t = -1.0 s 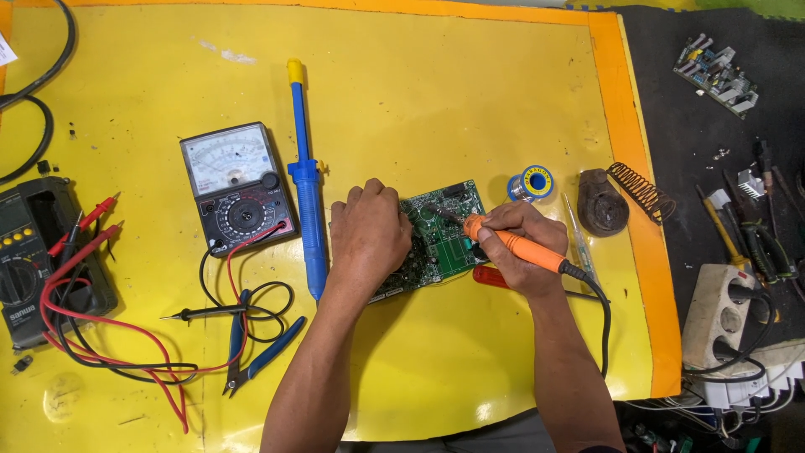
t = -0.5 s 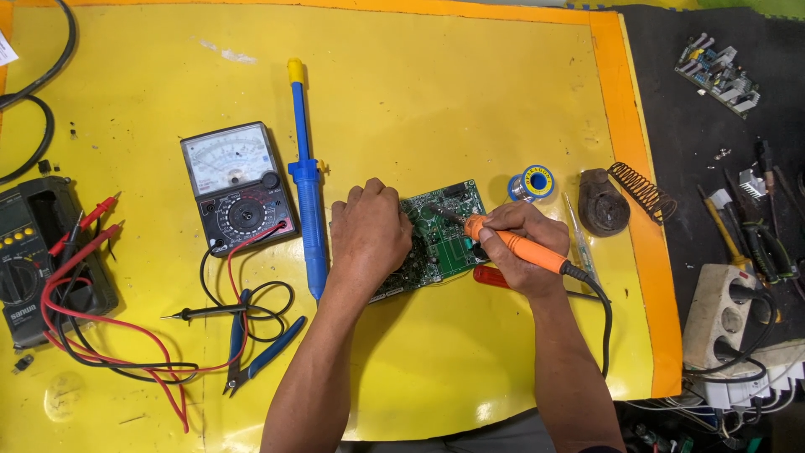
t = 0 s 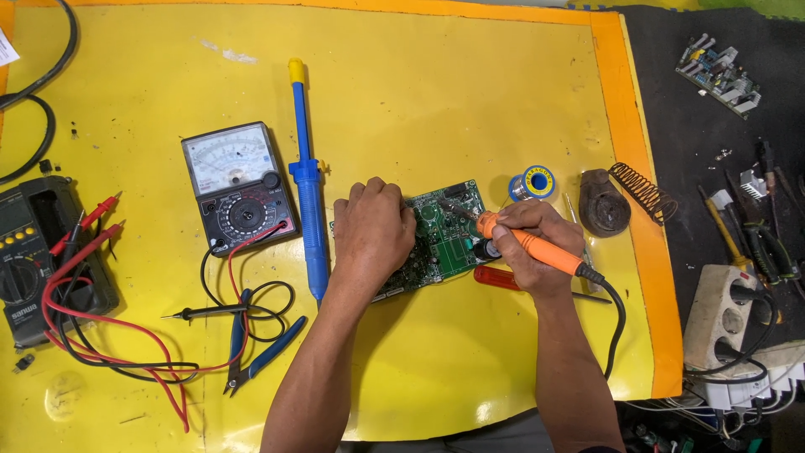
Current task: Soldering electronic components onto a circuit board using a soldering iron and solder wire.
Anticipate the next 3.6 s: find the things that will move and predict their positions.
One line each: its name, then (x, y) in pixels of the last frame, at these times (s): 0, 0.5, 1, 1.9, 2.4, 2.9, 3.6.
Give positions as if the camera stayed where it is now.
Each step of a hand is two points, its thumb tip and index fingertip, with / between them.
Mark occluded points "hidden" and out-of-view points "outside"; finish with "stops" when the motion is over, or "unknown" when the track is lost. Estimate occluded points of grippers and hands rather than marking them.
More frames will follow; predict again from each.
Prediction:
orange soldering iron: (526, 243) (518, 243) (512, 225) (490, 209) (549, 239) (521, 241) (478, 218)
left hand: (406, 214)/(399, 215) (411, 214)/(404, 212) (404, 212)/(397, 211) (422, 212)/(416, 213) (422, 216)/(418, 217) (405, 209)/(402, 213) (384, 213)/(380, 214)
right hand: (498, 225)/(508, 227) (493, 223)/(501, 225) (491, 214)/(497, 207) (466, 234)/(467, 189) (546, 219)/(524, 227) (508, 218)/(493, 224) (470, 250)/(463, 208)

